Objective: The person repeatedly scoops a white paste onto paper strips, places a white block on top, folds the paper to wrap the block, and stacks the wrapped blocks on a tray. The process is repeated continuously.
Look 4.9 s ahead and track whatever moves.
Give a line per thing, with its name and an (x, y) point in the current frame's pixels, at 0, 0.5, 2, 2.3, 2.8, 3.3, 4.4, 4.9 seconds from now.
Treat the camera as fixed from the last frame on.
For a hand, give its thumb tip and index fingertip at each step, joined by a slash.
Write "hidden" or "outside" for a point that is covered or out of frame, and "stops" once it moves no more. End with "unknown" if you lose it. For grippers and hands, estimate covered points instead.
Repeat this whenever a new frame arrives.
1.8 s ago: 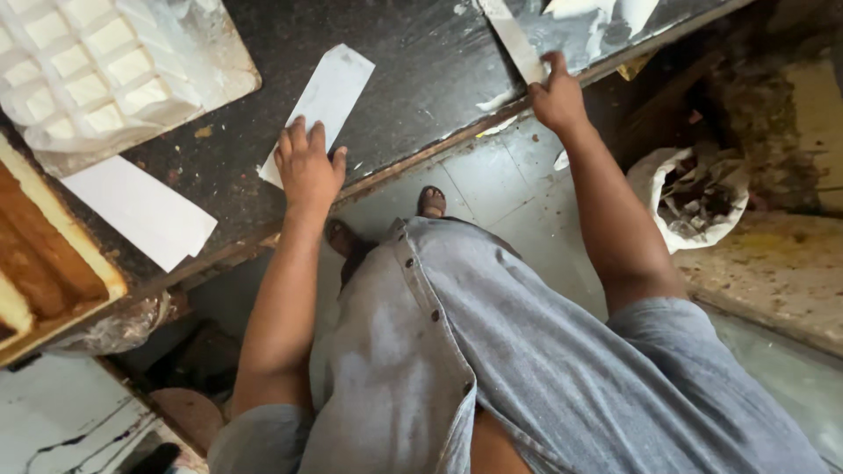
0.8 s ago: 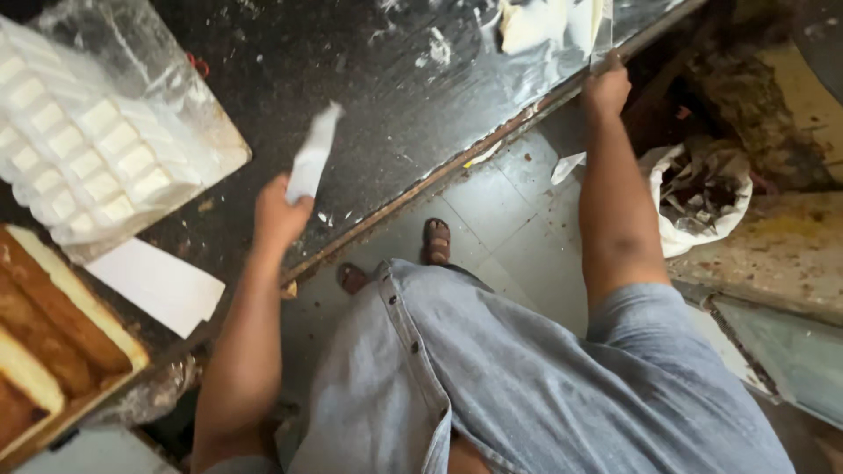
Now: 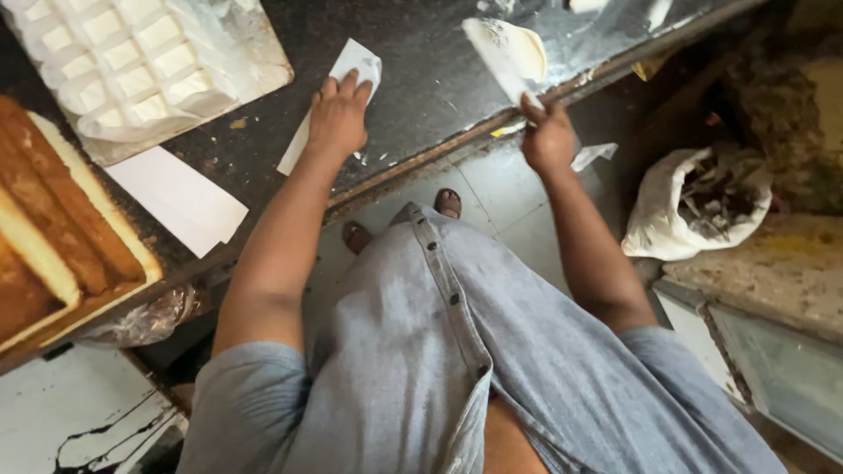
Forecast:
long metal palette knife: (502, 68) (524, 96) (410, 64) (346, 175) (339, 178) (396, 91) (481, 29) (481, 29)
white paper strip: (332, 103) (327, 104) (334, 111) (340, 114) (337, 117) (345, 116) (358, 107) (358, 107)
left hand: (355, 122)/(368, 83) (362, 107)/(386, 58) (324, 205)/(315, 181) (327, 214)/(318, 190) (326, 212)/(319, 188) (328, 213)/(323, 192) (308, 168)/(280, 155) (310, 159)/(288, 151)
right hand: (529, 126)/(522, 98) (549, 162)/(549, 143) (446, 131)/(435, 96) (397, 213)/(379, 191) (386, 219)/(369, 196) (433, 147)/(417, 117) outside outside

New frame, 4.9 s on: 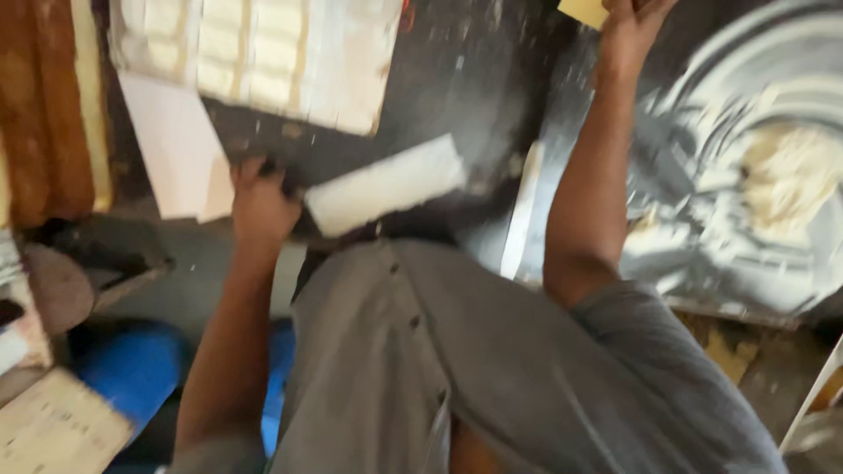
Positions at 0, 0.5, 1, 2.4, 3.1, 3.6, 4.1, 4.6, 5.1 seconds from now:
white paper strip: (385, 186) (385, 186) (385, 186) (357, 179) (340, 186) (334, 188) (334, 188) (334, 183) (341, 182)
pale cake block: (585, 11) (442, 165) (441, 153) (408, 165) (376, 181) (356, 190) (351, 191) (351, 180) (358, 179)
left hand: (297, 192)/(282, 171) (270, 185)/(256, 172) (273, 178)/(261, 167) (275, 177)/(262, 162) (280, 176)/(265, 161) (280, 177)/(266, 163) (281, 177)/(265, 163) (290, 184)/(275, 174) (293, 182)/(276, 172)
right hand: (612, 4)/outside (449, 173)/(494, 136) (439, 160)/(472, 133) (394, 180)/(453, 153) (373, 195)/(416, 171) (345, 210)/(375, 183) (335, 211)/(378, 181) (341, 195)/(378, 168) (359, 196)/(386, 172)

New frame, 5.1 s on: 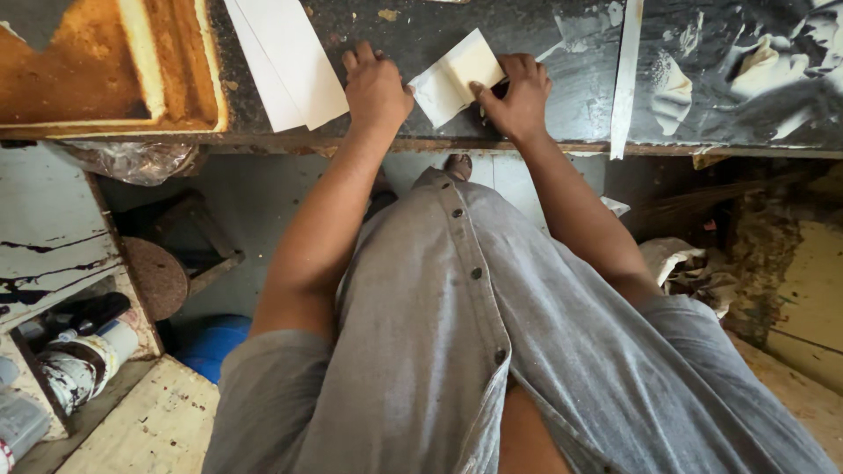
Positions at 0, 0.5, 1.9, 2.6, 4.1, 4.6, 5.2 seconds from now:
white paper strip: (453, 79) (443, 88) outside hidden hidden hidden hidden
pale cake block: (473, 67) (446, 88) outside hidden hidden hidden hidden
white paper strip: (291, 62) (291, 62) (291, 62) (291, 62) (349, 42) (446, 106) (429, 127)
left hand: (407, 87)/(391, 78) (409, 89)/(389, 63) (433, 83)/(397, 49) (396, 3)/(416, 0) (381, 126)/(373, 88) (457, 130)/(457, 98) (426, 108)/(424, 102)
right hand: (476, 85)/(500, 53) (446, 113)/(480, 68) outside (440, 0)/outside (398, 79)/(417, 79) (478, 114)/(486, 107) (628, 126)/(655, 91)

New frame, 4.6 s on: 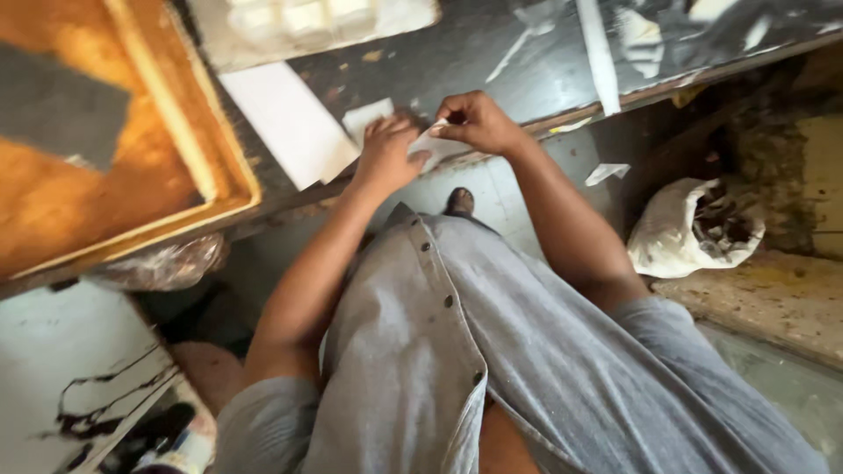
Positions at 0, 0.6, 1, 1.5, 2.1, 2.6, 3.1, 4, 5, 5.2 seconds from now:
long metal palette knife: (598, 50) (583, 44) (500, 65) (545, 84) (593, 155) (565, 134) (543, 113) (572, 51) (476, 117) (493, 102)
white paper strip: (406, 134) (394, 160) (347, 152) (389, 141) (478, 81) (458, 66) (458, 78) (479, 51) (526, 64) (521, 65)
left hand: (425, 151)/(416, 122) (388, 142)/(384, 137) (339, 127)/(338, 123) (392, 110)/(395, 103) (483, 69)/(468, 24) (475, 89)/(473, 56) (464, 104)/(467, 75) (432, 138)/(427, 112) (469, 149)/(468, 118) (467, 145)/(464, 118)
right hand: (440, 130)/(446, 121) (592, 91)/(607, 50) (525, 120)/(527, 118) (561, 146)/(562, 116) (596, 201)/(602, 185) (595, 175)/(602, 153) (569, 155)/(566, 137) (562, 114)/(573, 84) (500, 169)/(498, 142) (512, 155)/(510, 130)

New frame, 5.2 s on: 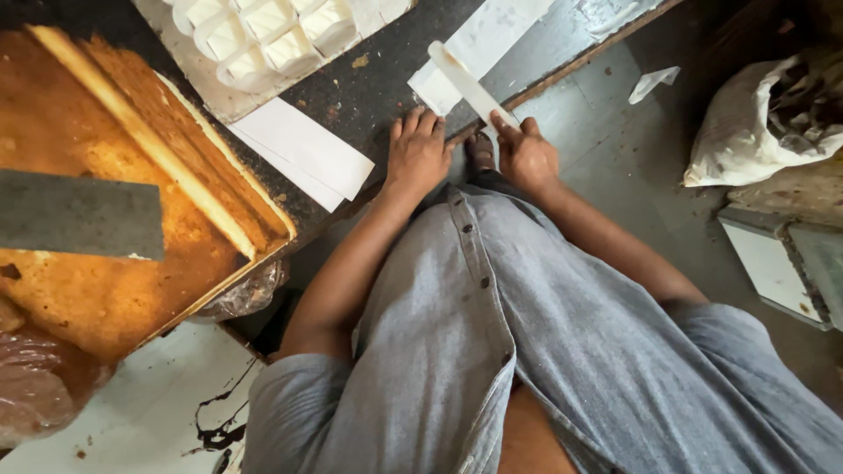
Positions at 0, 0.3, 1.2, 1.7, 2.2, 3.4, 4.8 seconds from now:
long metal palette knife: (470, 87) (499, 41) outside stops
white paper strip: (481, 47) (465, 43) (470, 39) (484, 44) (481, 43) (475, 27) (455, 33)
left hand: (450, 147)/(440, 119) (437, 147)/(427, 125) (397, 62)/(379, 68) (411, 75)/(391, 73) (410, 73)/(391, 71) (410, 60)/(389, 60) (407, 55)/(387, 60)
right hand: (501, 141)/(493, 115) (526, 100)/(519, 72) outside outside outside outside (489, 23)/outside

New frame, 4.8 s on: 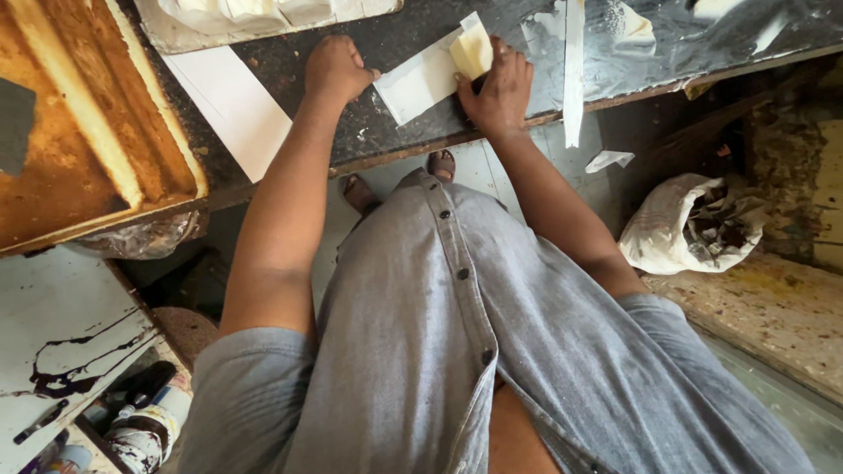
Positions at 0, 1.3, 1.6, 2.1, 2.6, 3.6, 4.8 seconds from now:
white paper strip: (428, 72) (420, 72) (423, 71) (417, 77) (403, 81) (413, 93) hidden
pale cake block: (472, 53) (442, 57) (443, 58) (433, 66) (411, 75) (413, 89) hidden
left hand: (376, 75)/(354, 72) (380, 80)/(358, 69) (378, 81)/(358, 71) (368, 82)/(360, 71) (362, 81)/(362, 69) (398, 117)/(374, 84) (349, 47)/(331, 28)
right hand: (463, 77)/(496, 39) (433, 86)/(471, 44) (454, 72)/(479, 44) (425, 89)/(456, 53) (412, 103)/(428, 57) (427, 118)/(438, 68) outside

